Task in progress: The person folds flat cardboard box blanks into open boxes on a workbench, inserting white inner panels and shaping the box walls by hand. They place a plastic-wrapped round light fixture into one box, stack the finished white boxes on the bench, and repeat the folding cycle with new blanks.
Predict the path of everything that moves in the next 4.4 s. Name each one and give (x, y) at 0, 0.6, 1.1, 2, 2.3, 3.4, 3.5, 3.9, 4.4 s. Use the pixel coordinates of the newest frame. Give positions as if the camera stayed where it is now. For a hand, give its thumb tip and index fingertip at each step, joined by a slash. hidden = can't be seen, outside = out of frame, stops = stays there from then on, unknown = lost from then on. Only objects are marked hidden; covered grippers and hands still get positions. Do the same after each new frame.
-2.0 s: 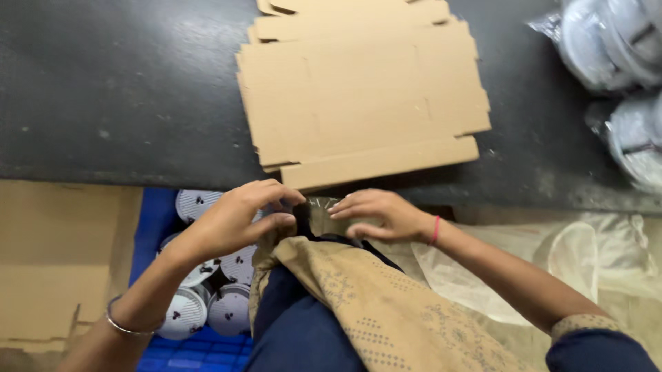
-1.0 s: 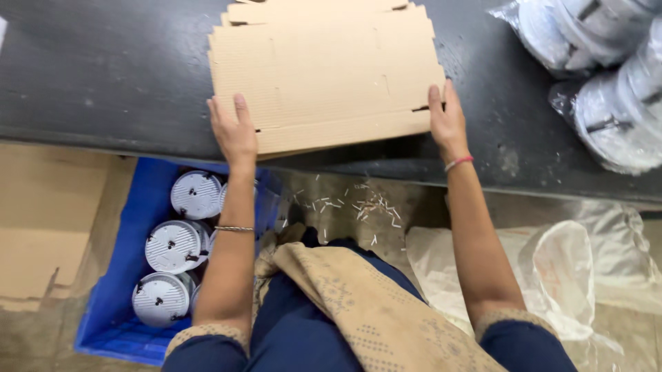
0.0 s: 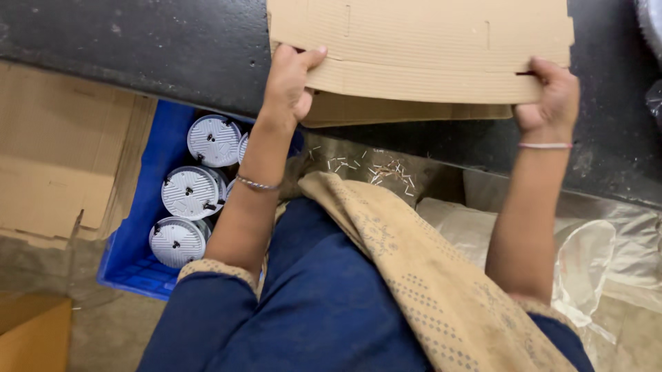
cardboard box blank with white outside: (419, 26) (418, 15) (414, 1) (398, 34) (401, 33) (422, 3) (416, 9) (418, 10) (424, 16)
left hand: (326, 44)/(324, 26) outside outside outside (322, 125)/(314, 103) outside outside outside outside
right hand: (542, 52)/(541, 31) outside outside outside (503, 142)/(485, 136) (433, 94)/(423, 87) (429, 98)/(419, 92) (427, 101)/(417, 97) (405, 103)/(371, 84)

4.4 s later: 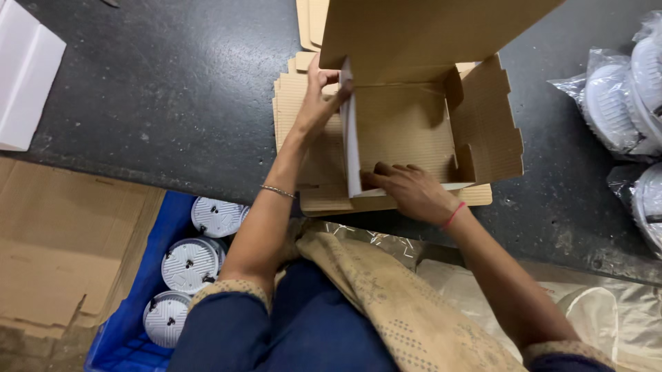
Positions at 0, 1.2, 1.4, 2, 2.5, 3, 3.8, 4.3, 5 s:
cardboard box blank with white outside: (403, 124) (412, 117) (441, 100) (445, 96) (395, 102) (384, 104) (385, 102) (386, 100) (375, 96)
left hand: (352, 89)/(326, 62) (350, 91)/(322, 68) (371, 140)/(352, 136) (423, 154)/(408, 148) (362, 110)/(352, 89) (394, 201)/(372, 163) (387, 190)/(378, 175) (390, 186)/(379, 174) (380, 136)/(384, 137)
right hand: (393, 190)/(362, 175) (362, 172)/(377, 149) (424, 169)/(422, 147) (433, 161)/(438, 154) (504, 150)/(483, 114) (465, 168)/(452, 140) (474, 175)/(429, 146) (485, 174)/(429, 147) (434, 127)/(418, 117)

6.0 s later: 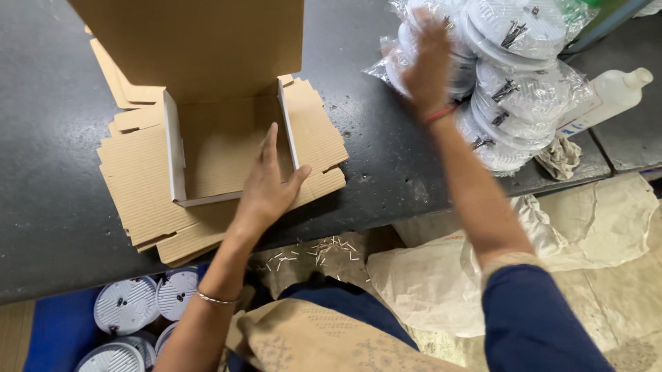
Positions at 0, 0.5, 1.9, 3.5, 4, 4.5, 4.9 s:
cardboard box blank with white outside: (230, 139) (235, 137) (239, 131) (229, 67) (218, 66) (219, 64) (210, 66)
plastic-wrapped round light fixture: (514, 26) (507, 11) (236, 144) hidden hidden hidden hidden
left hand: (304, 170)/(268, 129) (227, 188)/(202, 158) (161, 14)/outside unknown
right hand: (383, 43)/(416, 2) (486, 61)/(504, 33) (297, 28)/(303, 16) (312, 4)/(305, 2) (288, 5)/outside (296, 25)/outside (286, 60)/(300, 38)

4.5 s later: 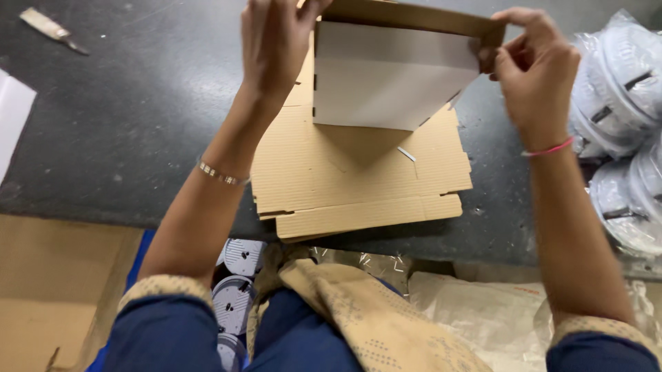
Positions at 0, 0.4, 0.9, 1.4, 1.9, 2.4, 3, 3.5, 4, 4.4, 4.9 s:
cardboard box blank with white outside: (391, 70) (390, 73) (395, 94) (397, 96) (394, 116) (347, 159) (123, 150) (73, 139) (76, 144) stops
cardboard box blank with white outside: (362, 155) (362, 155) (362, 155) (362, 155) (362, 155) (362, 155) (362, 155) (362, 155) (362, 155) (341, 146) (349, 144)
small white cardboard scrap: (455, 100) (455, 97) (425, 234) stops
right hand: (492, 51)/(495, 23) (463, 82)/(487, 64) (462, 185)/(451, 186) (350, 169)/(362, 144) (418, 245)/(411, 243) (395, 173)/(383, 163) (265, 219)/(256, 221) (339, 228)/(327, 230) (636, 126)/(657, 117) (608, 143)/(634, 127) (453, 172)/(458, 158)

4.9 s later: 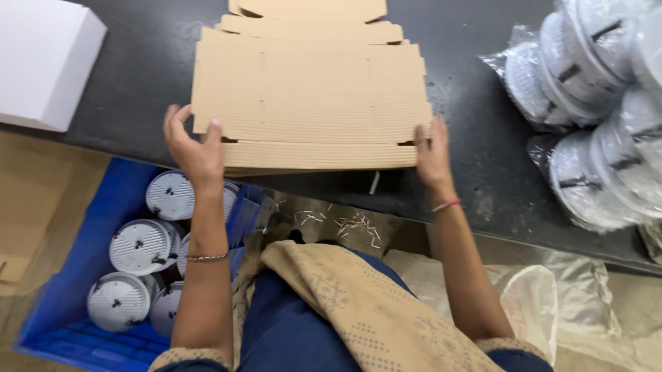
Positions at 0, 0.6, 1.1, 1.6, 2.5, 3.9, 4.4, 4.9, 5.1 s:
cardboard box blank with white outside: (312, 85) (321, 79) (329, 91) (325, 97) (312, 104) (326, 92) (328, 90) (326, 96) (324, 100)
left hand: (214, 121)/(191, 109) (311, 142)/(282, 96) (271, 41)/(259, 47) (294, 66)/(290, 42) (173, 76)/(192, 76) outside/(285, 20) outside/(293, 9) (259, 22)/(262, 20) (273, 41)/(277, 44)
right hand: (419, 126)/(429, 116) (355, 136)/(372, 105) (388, 47)/(381, 48) (358, 78)/(374, 57) (444, 122)/(425, 129) (341, 157)/(331, 151) (341, 156)/(332, 150) (337, 159)/(309, 134) (321, 165)/(274, 132)

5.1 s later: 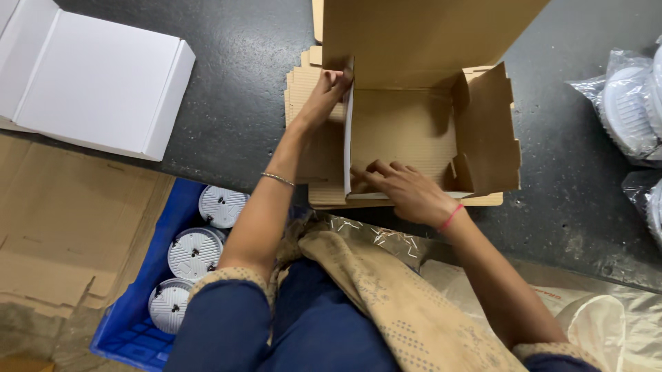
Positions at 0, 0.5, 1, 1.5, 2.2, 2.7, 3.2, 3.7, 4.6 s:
cardboard box blank with white outside: (403, 129) (407, 134) (446, 105) (443, 100) (397, 111) (391, 111) (392, 111) (390, 104) (383, 100)
left hand: (356, 69)/(353, 69) (360, 99)/(337, 67) (383, 138)/(355, 124) (419, 159)/(401, 142) (383, 120)/(373, 104) (386, 168)/(379, 171) (388, 194)/(390, 184) (396, 168)/(387, 161) (389, 162)/(392, 138)
right hand: (405, 199)/(359, 165) (397, 202)/(400, 193) (428, 170)/(426, 153) (428, 166)/(438, 160) (496, 148)/(475, 129) (475, 176)/(455, 149) (488, 174)/(447, 153) (477, 147)/(448, 140) (434, 154)/(431, 125)

